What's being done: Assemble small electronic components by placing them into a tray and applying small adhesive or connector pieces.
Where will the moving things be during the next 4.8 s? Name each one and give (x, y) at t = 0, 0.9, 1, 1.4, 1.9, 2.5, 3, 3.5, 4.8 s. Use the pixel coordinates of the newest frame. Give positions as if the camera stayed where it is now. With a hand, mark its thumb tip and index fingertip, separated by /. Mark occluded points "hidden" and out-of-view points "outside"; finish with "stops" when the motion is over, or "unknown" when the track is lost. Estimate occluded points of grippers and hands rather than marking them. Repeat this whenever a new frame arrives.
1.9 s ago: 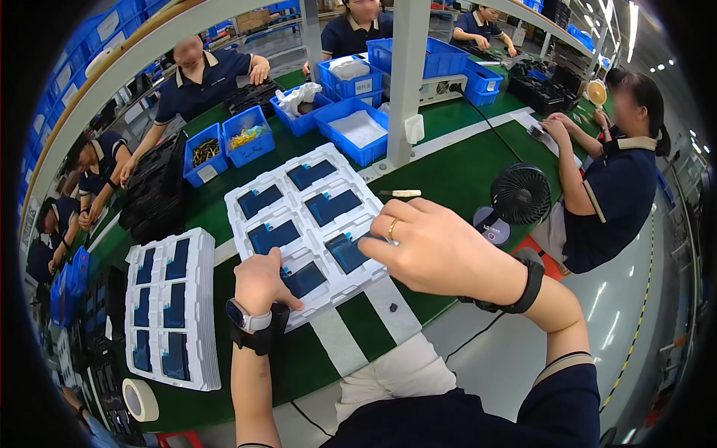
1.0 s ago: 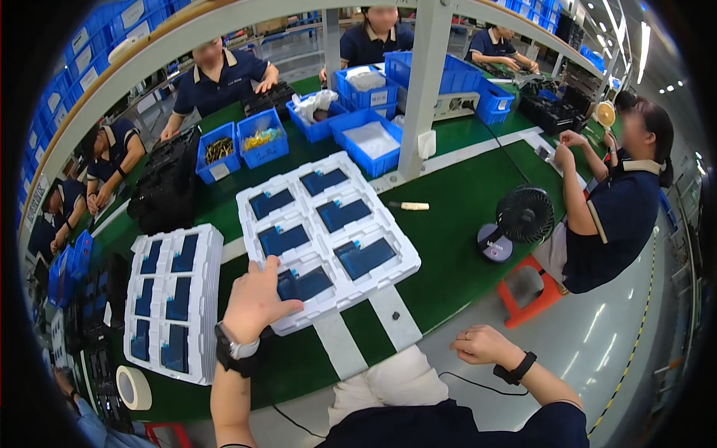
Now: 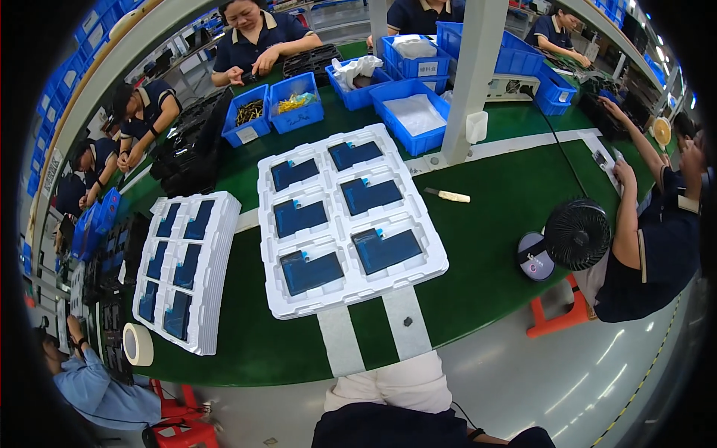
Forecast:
left hand: (301, 424)/(304, 422) (321, 418)/(325, 416) (314, 416)/(319, 415) (310, 407)/(316, 407) (312, 398)/(318, 398) (312, 388)/(311, 380) (234, 371)/(235, 362) (268, 289)/(272, 258) (286, 252)/(284, 239)
right hand: (450, 430)/(447, 423) (468, 415)/(464, 412) (461, 417)/(457, 415) (446, 406)/(441, 396) (442, 403)/(439, 389) (481, 368)/(476, 361) (496, 329)/(488, 325) (513, 278)/(524, 277) (520, 278)/(553, 263)

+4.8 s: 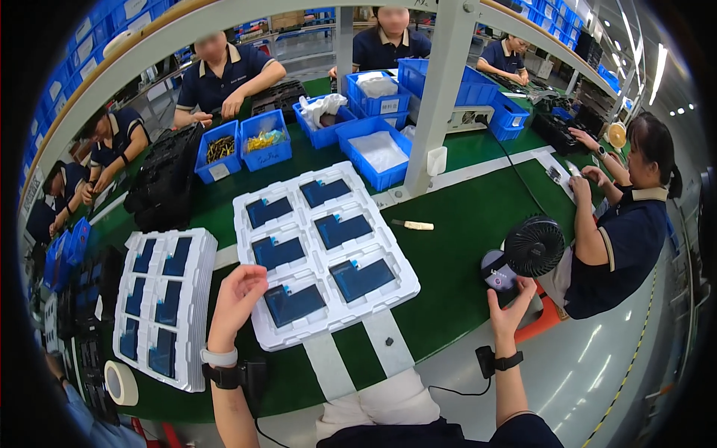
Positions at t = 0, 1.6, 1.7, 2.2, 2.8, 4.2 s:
dark L-shaped battery with blue film: (296, 304) (296, 304) (296, 304) (298, 301) (297, 300) (310, 297)
small pry tool with cream taped handle: (413, 225) (413, 225) (413, 225) (418, 226) (392, 221) (358, 286)
left hand: (267, 285)/(265, 273) (253, 278)/(251, 270) (260, 282)/(254, 270) (290, 317)/(278, 283) (287, 320)/(278, 285) (320, 297)/(317, 287)
right hand: (488, 291)/(517, 274) (429, 250)/(426, 224) (427, 236)/(424, 213) (427, 231)/(426, 222) (400, 227)/(390, 220) (343, 292)/(337, 280)

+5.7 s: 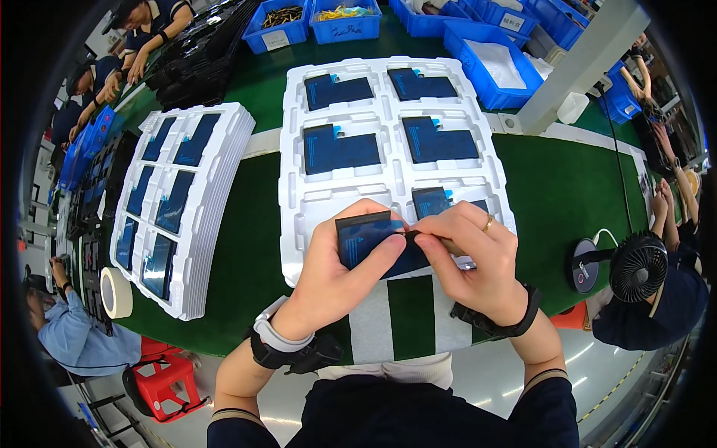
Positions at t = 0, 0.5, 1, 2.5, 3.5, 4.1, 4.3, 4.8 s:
dark L-shaped battery with blue film: (380, 240) (380, 240) (382, 242) (369, 244) (358, 244) stops
left hand: (403, 240)/(398, 230) (402, 239)/(399, 232) (400, 241)/(390, 238) (378, 231)/(373, 232) (354, 225)/(347, 206) (354, 226)/(352, 209) (352, 224)/(346, 207) (350, 224)/(341, 204)
right hand: (422, 236)/(425, 228) (423, 237)/(424, 228) (417, 240)/(418, 228) (399, 232)/(409, 224) (394, 233)/(409, 226) stops

